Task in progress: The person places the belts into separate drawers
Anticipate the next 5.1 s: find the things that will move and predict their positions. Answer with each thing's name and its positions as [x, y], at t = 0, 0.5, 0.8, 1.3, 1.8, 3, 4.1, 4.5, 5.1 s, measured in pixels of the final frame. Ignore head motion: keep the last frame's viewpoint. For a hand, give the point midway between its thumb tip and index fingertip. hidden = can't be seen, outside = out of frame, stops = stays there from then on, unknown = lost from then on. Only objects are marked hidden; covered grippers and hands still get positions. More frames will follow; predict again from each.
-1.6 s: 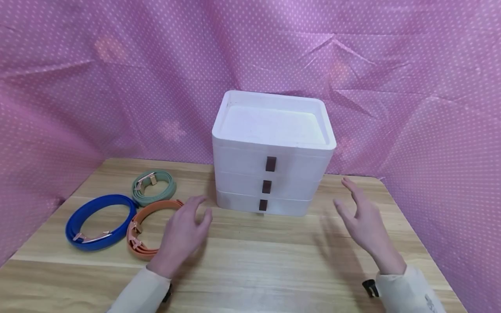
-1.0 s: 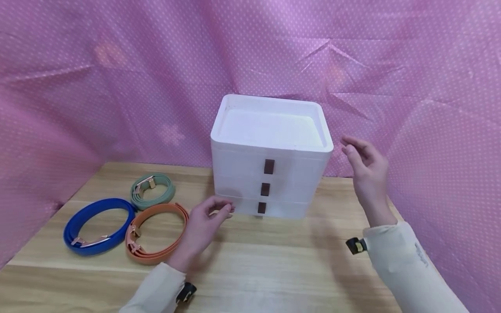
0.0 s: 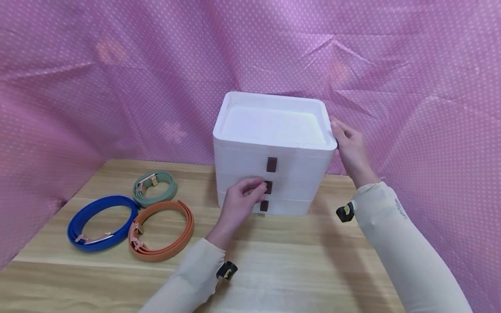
white plastic drawer with brown pull tab: [272, 163] [272, 163] [272, 160] [272, 162] [272, 167] [274, 175] [274, 178] [274, 180] [274, 183]
left hand: [260, 184] [269, 172] [269, 168] [272, 167] [272, 171] [274, 185] [274, 188] [275, 191] [274, 194]

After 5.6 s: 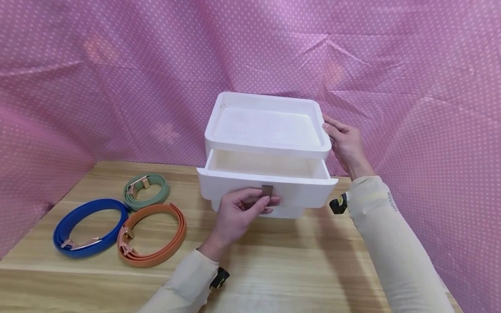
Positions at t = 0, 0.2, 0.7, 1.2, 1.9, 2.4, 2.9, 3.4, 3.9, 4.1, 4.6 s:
white plastic drawer with brown pull tab: [267, 187] [267, 187] [267, 189] [267, 189] [268, 193] [268, 194] [268, 197] [269, 200] [269, 204] [269, 205] [269, 209]
left hand: [267, 198] [267, 199] [268, 200] [267, 201] [268, 204] [268, 205] [267, 208] [267, 211] [267, 216] [268, 218] [267, 222]

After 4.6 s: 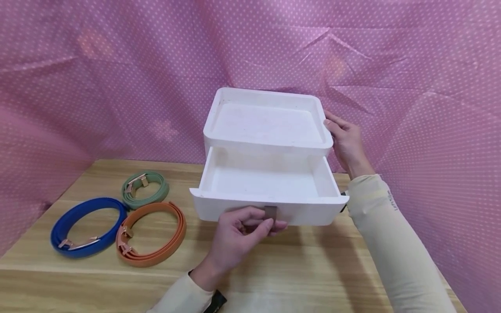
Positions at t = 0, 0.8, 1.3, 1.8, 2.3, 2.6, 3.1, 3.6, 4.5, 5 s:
coiled orange belt: [152, 234] [152, 234] [152, 234] [152, 234] [152, 234] [154, 236] [154, 231] [156, 219] [154, 175] [192, 166]
left hand: [269, 223] [268, 224] [265, 230] [201, 238] [172, 249] [174, 250] [172, 242] [162, 229] [132, 203] [164, 199]

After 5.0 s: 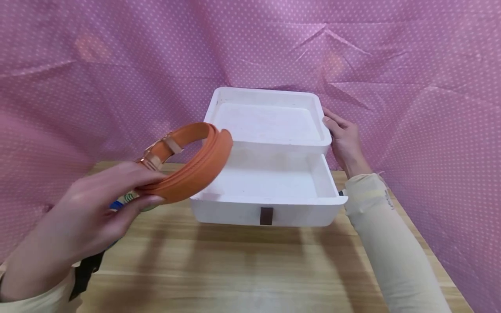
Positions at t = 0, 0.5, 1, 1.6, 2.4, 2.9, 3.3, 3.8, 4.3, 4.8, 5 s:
coiled orange belt: [183, 163] [232, 173] [256, 181] [256, 174] stops
left hand: [158, 196] [201, 196] [235, 193] [244, 182] [252, 191] [249, 195] [250, 186] [223, 166] [236, 216] [266, 241] [266, 235]

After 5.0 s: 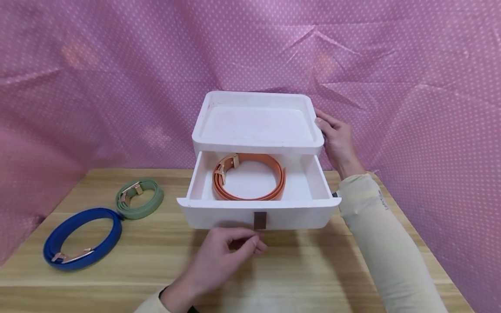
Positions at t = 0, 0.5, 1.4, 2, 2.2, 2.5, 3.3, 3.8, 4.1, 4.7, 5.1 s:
white plastic drawer with brown pull tab: [260, 214] [259, 213] [260, 213] [260, 211] [260, 210] [258, 206] [259, 203] [259, 200] [258, 199] [258, 195] [256, 193]
left hand: [259, 240] [259, 241] [266, 224] [268, 220] [268, 219] [266, 217] [266, 213] [266, 208] [264, 209] [263, 203] [261, 200]

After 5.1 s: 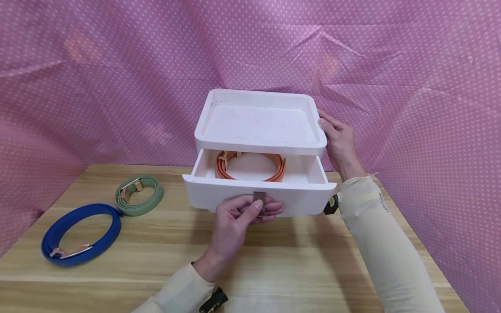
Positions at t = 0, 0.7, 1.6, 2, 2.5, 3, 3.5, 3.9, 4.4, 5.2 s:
white plastic drawer with brown pull tab: [259, 194] [259, 190] [259, 187] [259, 185] [259, 182] [260, 182] [260, 180] [261, 180] [261, 179] [261, 176]
left hand: [264, 201] [264, 198] [264, 194] [265, 192] [264, 188] [265, 189] [265, 186] [265, 185] [265, 185] [264, 181]

